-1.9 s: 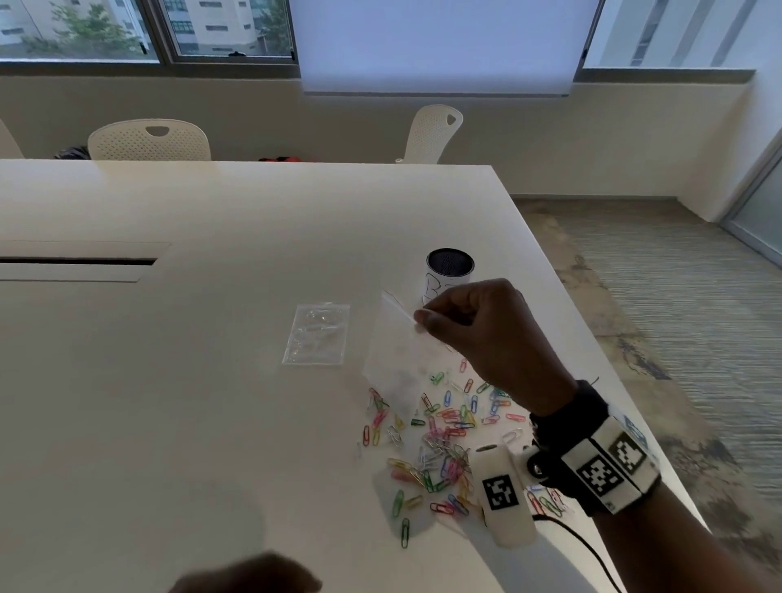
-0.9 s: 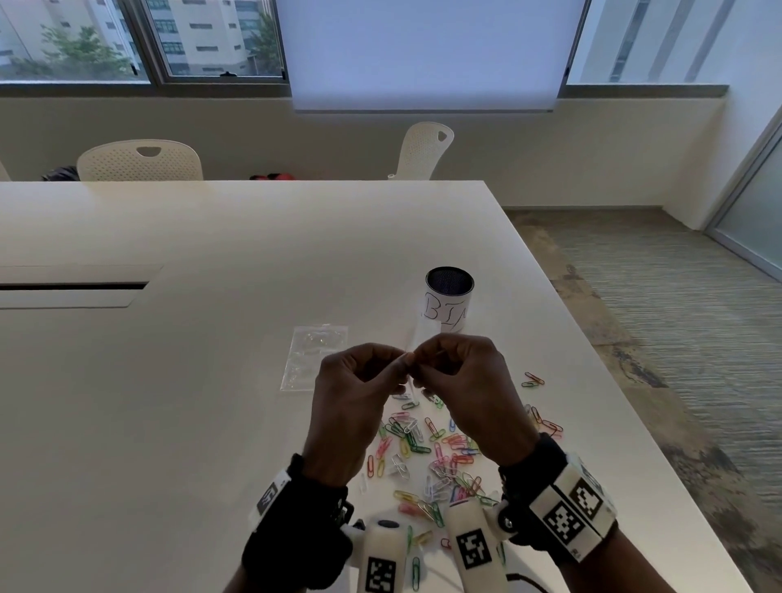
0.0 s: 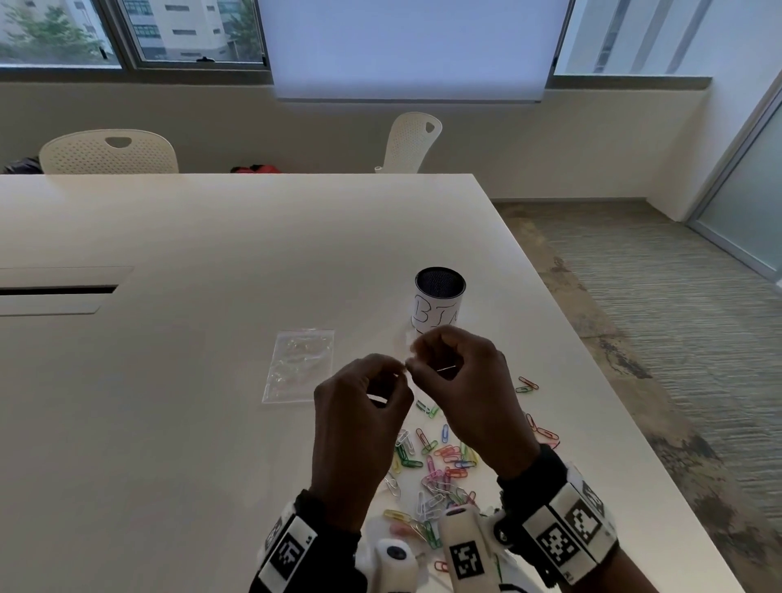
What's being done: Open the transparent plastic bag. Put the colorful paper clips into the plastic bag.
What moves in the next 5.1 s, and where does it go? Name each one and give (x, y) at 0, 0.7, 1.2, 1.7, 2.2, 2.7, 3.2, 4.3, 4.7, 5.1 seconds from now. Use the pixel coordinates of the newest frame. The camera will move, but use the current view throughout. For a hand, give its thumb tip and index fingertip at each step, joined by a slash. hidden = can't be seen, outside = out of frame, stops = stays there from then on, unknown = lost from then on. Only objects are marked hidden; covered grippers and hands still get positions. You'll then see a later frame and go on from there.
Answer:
transparent plastic bag: (407, 381) (394, 350) (401, 354) (412, 367) (396, 370) (389, 386) (372, 386) (335, 396) (340, 397) (341, 398)
left hand: (410, 377)/(411, 370) (402, 366)/(395, 359) (401, 382)/(395, 376) (409, 406)/(404, 397) (414, 430)/(378, 343) (406, 428)/(384, 327) (391, 423)/(371, 344) (349, 424)/(339, 362) (353, 427)/(342, 362) (361, 426)/(343, 364)
right hand: (411, 361)/(412, 350) (405, 379)/(423, 367) (429, 372)/(439, 366) (426, 358)/(443, 356) (424, 377)/(436, 370) (406, 387)/(420, 365) (380, 403)/(375, 402) (384, 437)/(380, 405) (389, 429)/(381, 430) (407, 415)/(403, 410)

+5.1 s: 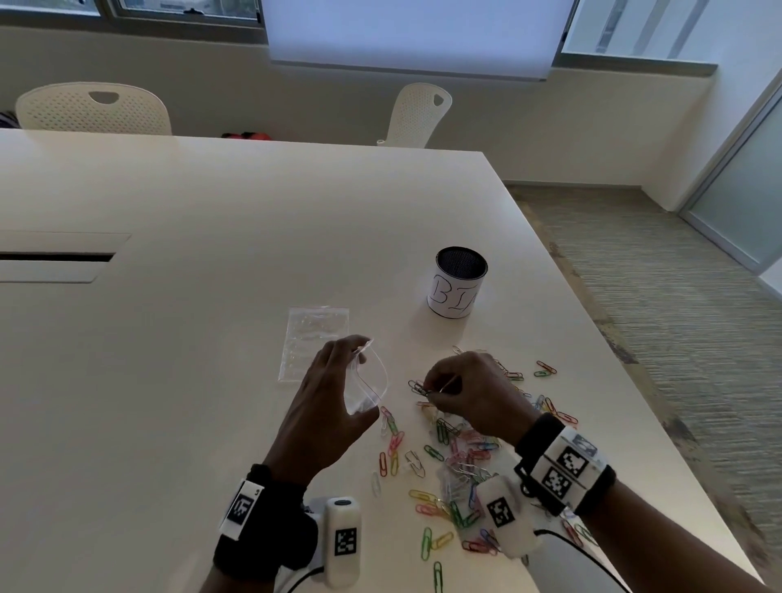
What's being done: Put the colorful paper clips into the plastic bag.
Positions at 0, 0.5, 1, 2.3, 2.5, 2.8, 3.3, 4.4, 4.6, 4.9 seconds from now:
transparent plastic bag: (367, 379) (372, 384) (372, 386) (358, 379) (366, 383) (372, 383) (377, 386) stops
left hand: (386, 408)/(368, 344) (388, 414)/(376, 345) (389, 414)/(375, 347) (371, 405)/(359, 342) (380, 409)/(368, 345) (385, 411)/(374, 348) (391, 415)/(380, 350) stops
right hand: (430, 397)/(427, 392) (398, 374)/(392, 370) (382, 362)/(377, 344) (397, 470)/(376, 441) (412, 469)/(385, 431) (411, 457)/(393, 443) (440, 417)/(433, 407) (474, 344)/(466, 337) (477, 355)/(465, 341) (471, 369)/(452, 366)

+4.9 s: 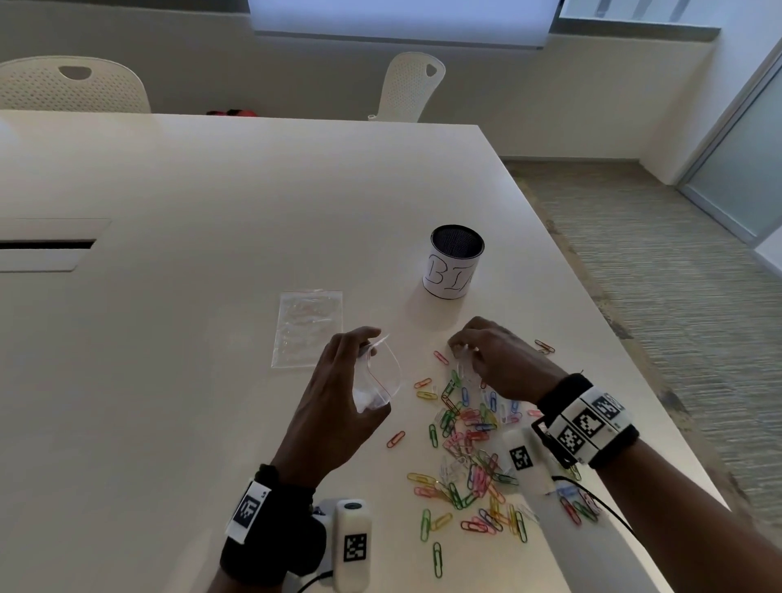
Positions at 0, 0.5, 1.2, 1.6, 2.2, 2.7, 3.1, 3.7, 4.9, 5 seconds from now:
right hand: (469, 350)/(449, 347) (455, 426)/(444, 357) (463, 380)/(462, 390) (480, 362)/(479, 358) (398, 359)/(393, 351) (438, 335)/(432, 329) (421, 384)/(414, 372) (431, 446)/(423, 385) (446, 355)/(440, 347) (416, 356)/(409, 343)

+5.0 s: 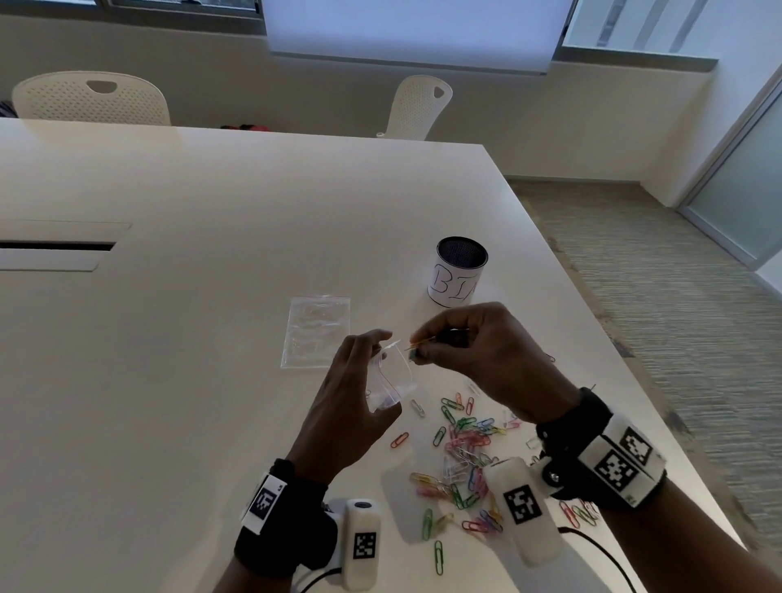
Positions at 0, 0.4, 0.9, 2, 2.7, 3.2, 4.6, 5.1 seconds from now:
right hand: (422, 356)/(416, 344) (424, 344)/(418, 336) (396, 438)/(388, 419) (489, 392)/(475, 381) (468, 410)/(457, 394) (478, 400)/(474, 401) (397, 362)/(389, 352) (443, 428)/(439, 378)

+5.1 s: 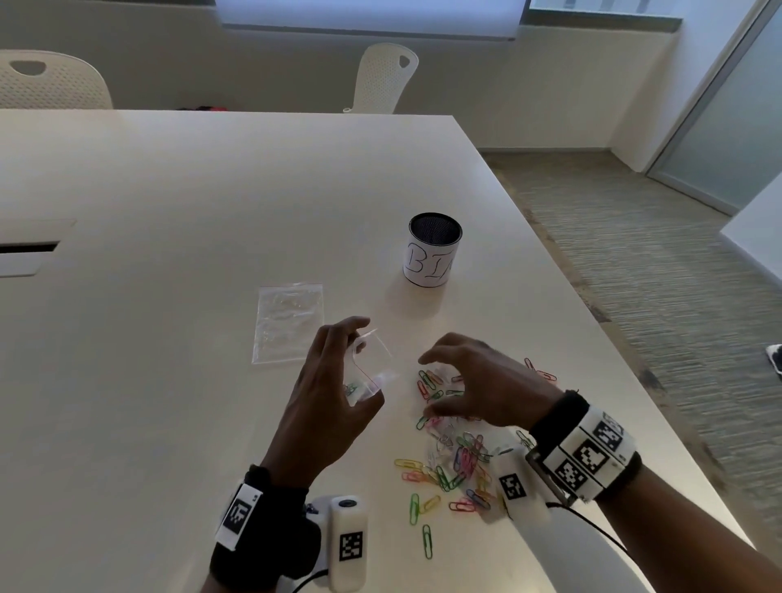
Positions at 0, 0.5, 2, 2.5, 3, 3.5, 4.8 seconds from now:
colorful paper clips: (459, 446) (459, 446) (459, 446) (459, 446) (459, 446) (459, 474) (521, 404)
right hand: (425, 412)/(419, 361) (427, 429)/(414, 390) (387, 352)/(375, 337) (421, 339)/(418, 330) (406, 479)/(395, 451) (438, 476)/(408, 436) (373, 362)/(362, 351)

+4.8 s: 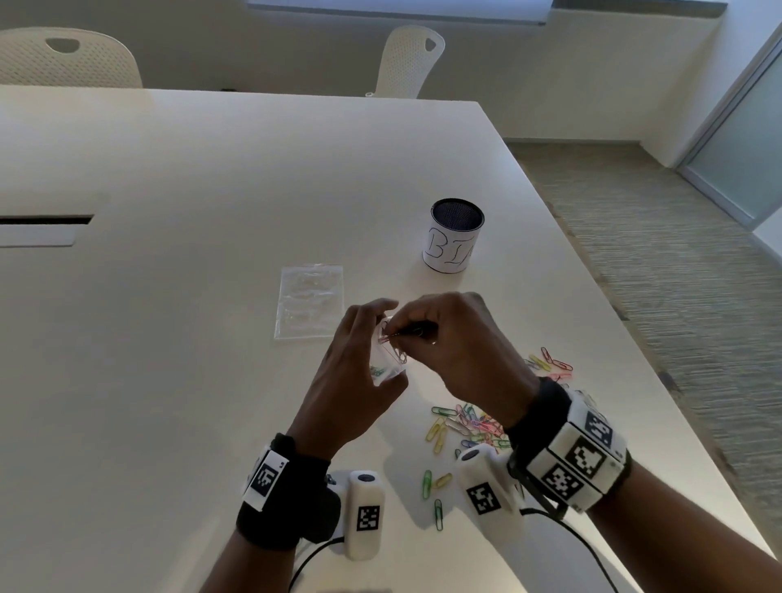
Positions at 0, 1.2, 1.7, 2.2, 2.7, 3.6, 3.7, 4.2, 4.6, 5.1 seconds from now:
right hand: (394, 339)/(384, 328) (448, 474)/(438, 470) (453, 446)/(437, 426) (466, 442)/(442, 427) (477, 408)/(470, 401) (415, 335)/(406, 311) (418, 336)/(406, 313) (434, 480)/(416, 469) (471, 429)/(462, 427) (471, 415)/(459, 386)

